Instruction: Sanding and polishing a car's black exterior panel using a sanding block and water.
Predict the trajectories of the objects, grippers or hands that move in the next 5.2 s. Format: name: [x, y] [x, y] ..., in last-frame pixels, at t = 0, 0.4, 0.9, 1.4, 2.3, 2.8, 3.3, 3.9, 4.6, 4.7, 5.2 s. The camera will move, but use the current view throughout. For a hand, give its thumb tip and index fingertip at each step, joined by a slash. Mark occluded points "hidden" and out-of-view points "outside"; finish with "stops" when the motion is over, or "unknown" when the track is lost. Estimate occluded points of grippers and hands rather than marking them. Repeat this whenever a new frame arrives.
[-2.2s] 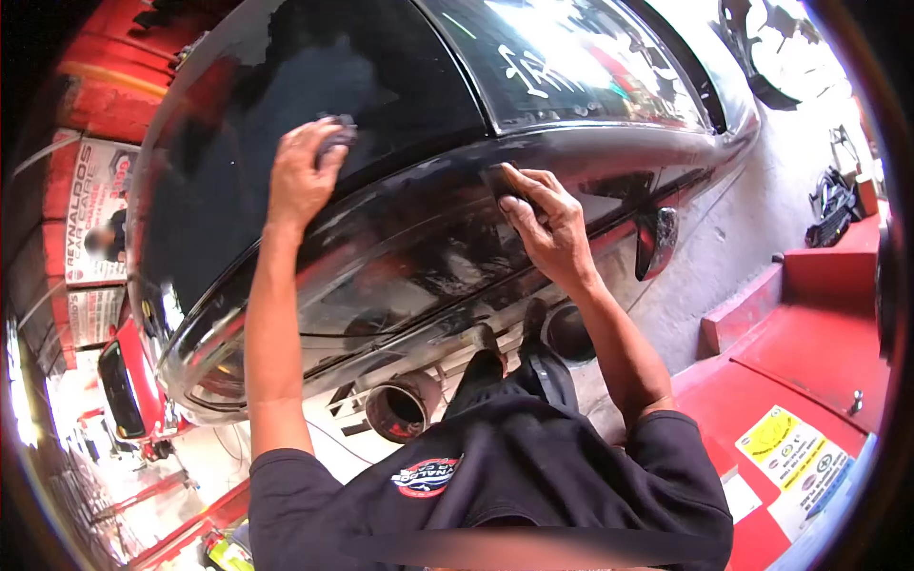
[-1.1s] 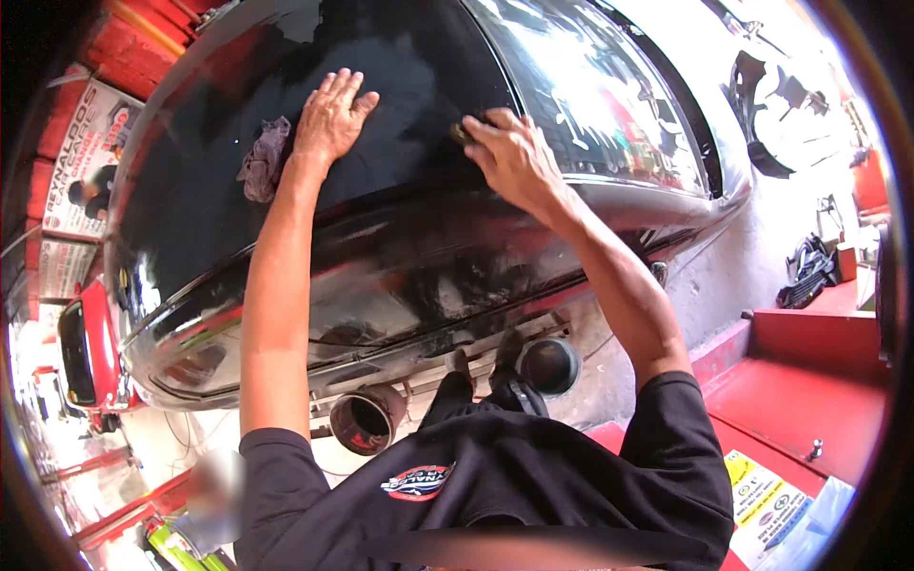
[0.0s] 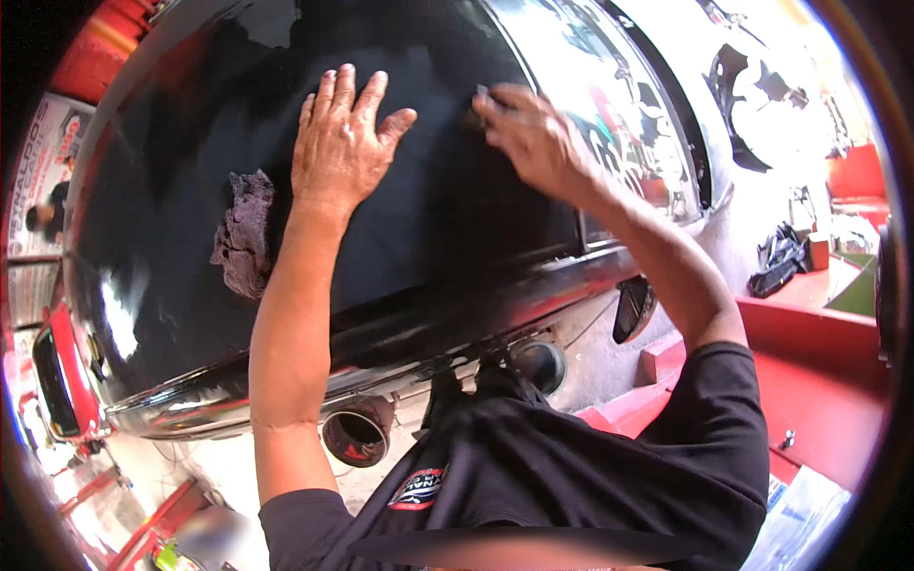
small sanding block with sandpaper: [483, 104] [420, 59] outside [487, 85] [429, 7] [518, 96] outside hidden hidden hidden [482, 55]
left hand: [409, 117]/[377, 75] [380, 127]/[348, 92] [403, 117]/[370, 81] [416, 111]/[379, 70] [404, 125]/[369, 88] [414, 111]/[379, 74] [438, 110]/[405, 69] [425, 119]/[392, 80] [430, 115]/[400, 75] [436, 110]/[406, 70] [426, 111]/[388, 78]
right hand: [491, 136]/[479, 102] [424, 76]/[425, 54] [431, 3]/outside [496, 105]/[487, 74] [438, 9]/outside [514, 101]/[514, 74] outside outside outside outside [499, 72]/[477, 52]

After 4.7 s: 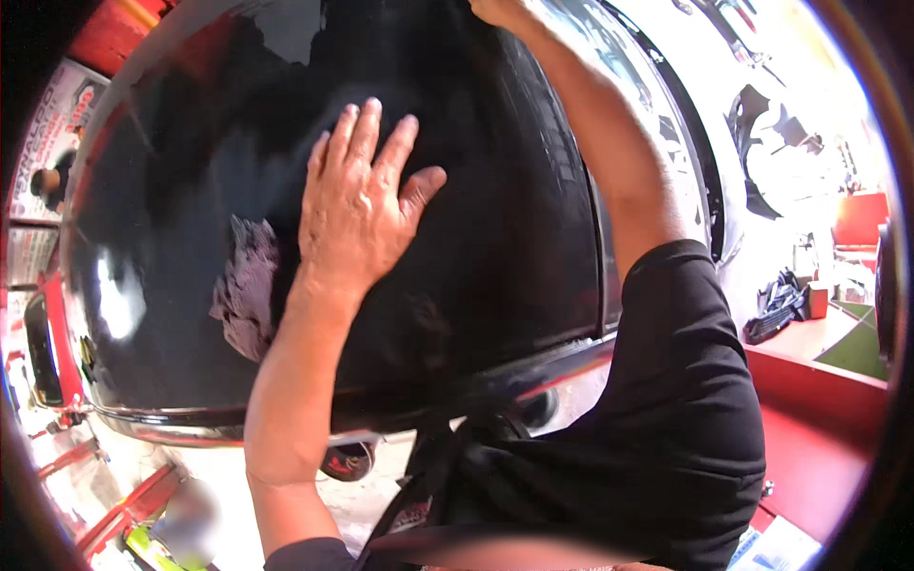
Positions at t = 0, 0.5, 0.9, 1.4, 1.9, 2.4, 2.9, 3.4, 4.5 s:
purple-gray rag: [246, 287] [246, 287] [246, 287] [246, 287] [246, 287] [246, 287] [246, 287] [246, 287] [567, 273]
small sanding block with sandpaper: hidden [468, 99] [444, 56] [417, 13] [474, 153] [420, 41] [470, 205] hidden [444, 97]
left hand: [419, 175]/[387, 124] [408, 175]/[367, 133] stops
right hand: [449, 5]/[455, 2] [486, 117]/[463, 95] [444, 42]/[435, 27] [417, 19]/[410, 5] [482, 169]/[463, 137] [413, 54]/[414, 40] [446, 236]/[466, 199] [280, 261]/[285, 196] [553, 287]/[587, 252]

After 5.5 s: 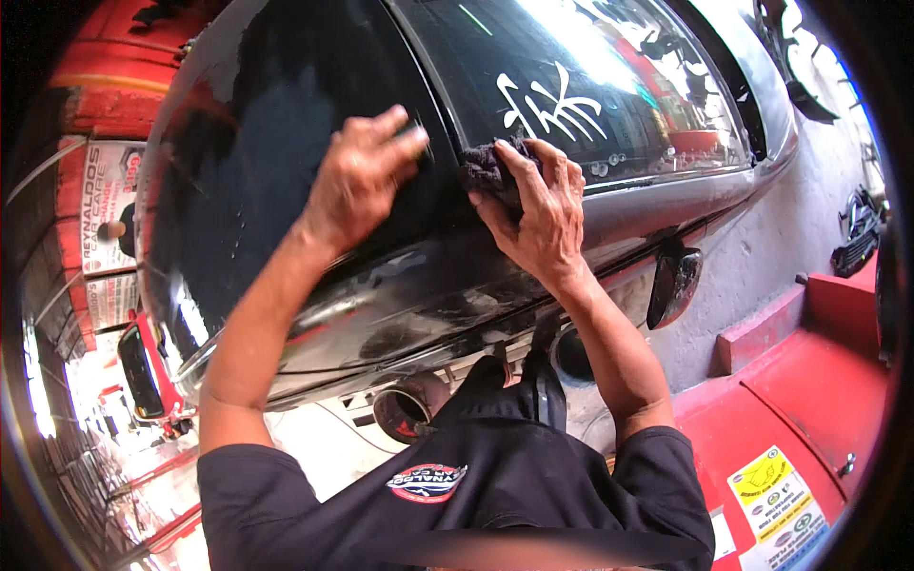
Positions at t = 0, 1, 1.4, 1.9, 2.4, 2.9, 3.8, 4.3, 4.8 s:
small sanding block with sandpaper: [414, 141] [419, 89] [417, 86] [385, 39] [317, 17] [312, 31] [374, 192] [361, 124] [353, 91]
left hand: [406, 157]/[419, 130] [406, 100]/[423, 78] [409, 108]/[419, 86] [385, 62]/[390, 43] [333, 18]/[329, 8] [322, 38]/[319, 26] [370, 204]/[382, 172] [358, 149]/[361, 121] [342, 120]/[351, 96]

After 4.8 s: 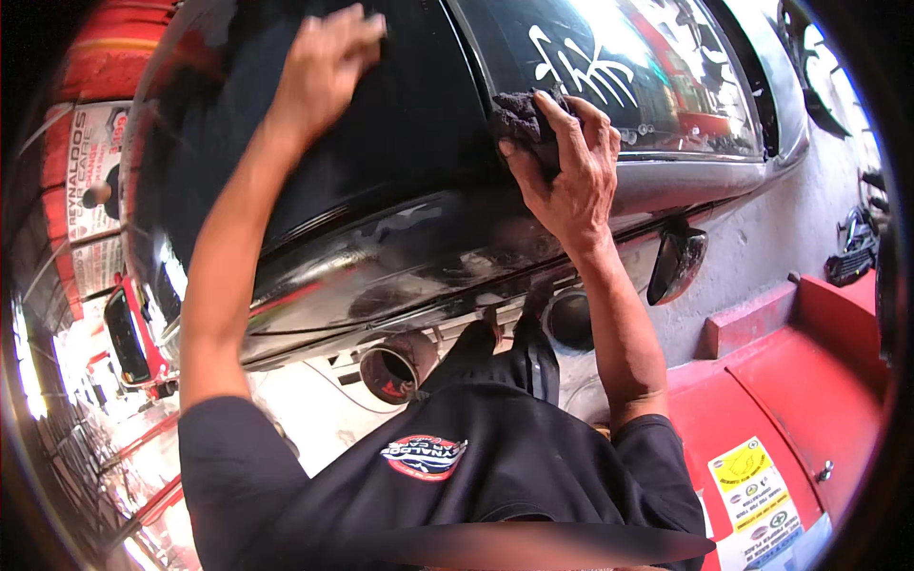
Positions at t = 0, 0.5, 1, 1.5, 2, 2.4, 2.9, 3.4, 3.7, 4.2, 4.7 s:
purple-gray rag: [524, 121] [522, 121] [544, 124] [542, 124] [530, 121] [539, 125] [525, 121] [534, 121] [542, 122] stops
small sanding block with sandpaper: [371, 27] [436, 89] [461, 90] [452, 55] outside [433, 36] outside outside [459, 50] [450, 49] [463, 74]
left hand: [355, 58]/[369, 32] [432, 125]/[449, 96] [450, 106]/[470, 83] [433, 69]/[458, 45] [415, 21]/[431, 4] [421, 53]/[439, 32] [408, 18]/[426, 0] [406, 8]/outside [451, 81]/[464, 54] [446, 76]/[459, 53] [453, 96]/[467, 72]
right hand: [509, 144]/[541, 93] [506, 143]/[539, 97] [522, 144]/[559, 98] [521, 146]/[561, 100] [515, 146]/[556, 98] [518, 150]/[560, 101] [513, 149]/[550, 99] [516, 146]/[553, 98] [523, 144]/[562, 99] stops

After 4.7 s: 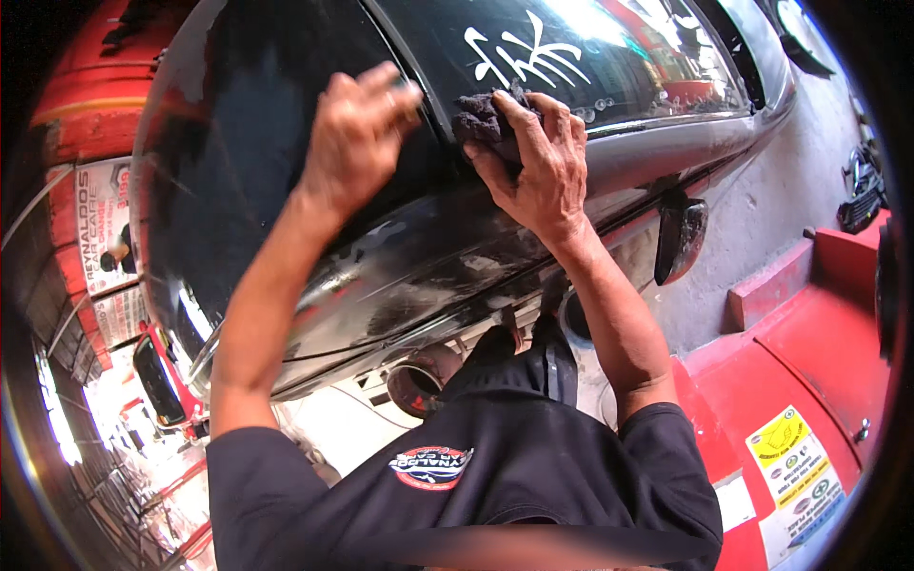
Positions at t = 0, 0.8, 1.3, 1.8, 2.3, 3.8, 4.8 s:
small sanding block with sandpaper: [404, 91] [336, 19] [332, 20] [322, 23] [302, 34] [266, 43] [247, 52]
left hand: [400, 114]/[406, 89] [346, 35]/[347, 18] [349, 32]/[348, 19] [346, 35]/[343, 19] [321, 43]/[319, 26] [262, 54]/[254, 39] [259, 54]/[254, 44]
right hand: [472, 147]/[496, 95] [462, 154]/[483, 96] [468, 151]/[489, 96] [467, 152]/[488, 94] [468, 150]/[488, 94] [459, 157]/[474, 97] [469, 151]/[487, 94]

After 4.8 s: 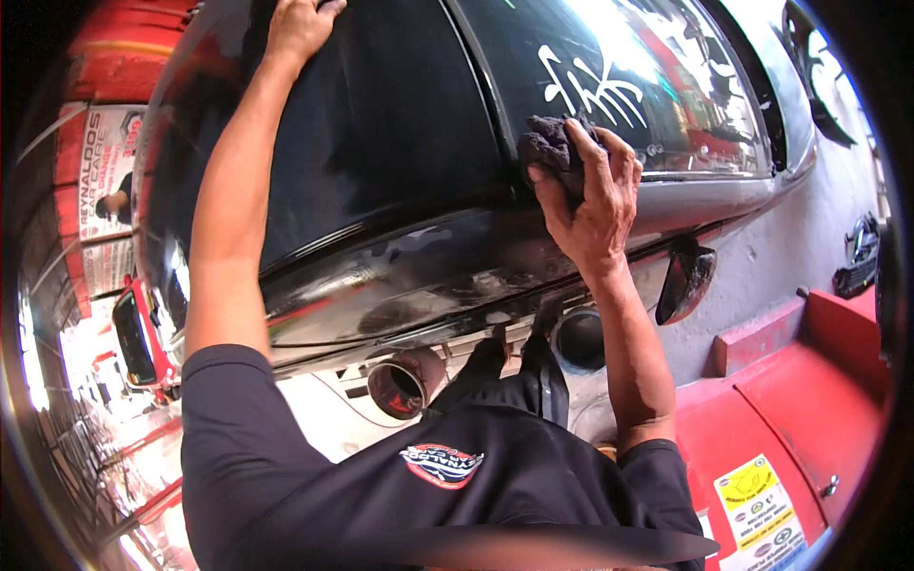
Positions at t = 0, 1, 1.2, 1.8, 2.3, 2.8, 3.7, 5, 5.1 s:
purple-gray rag: [550, 148] [549, 148] [568, 148] [569, 149] [556, 149] [548, 148] [554, 149] [565, 145] [547, 142]
small sanding block with sandpaper: [331, 4] [432, 19] [456, 25] [466, 22] outside outside outside [486, 81] [446, 21]
left hand: [344, 10]/outside outside [441, 47]/[454, 27] [447, 27]/[465, 11] [427, 4]/outside outside [424, 15]/outside [467, 93]/[487, 72] [448, 44]/[461, 26]

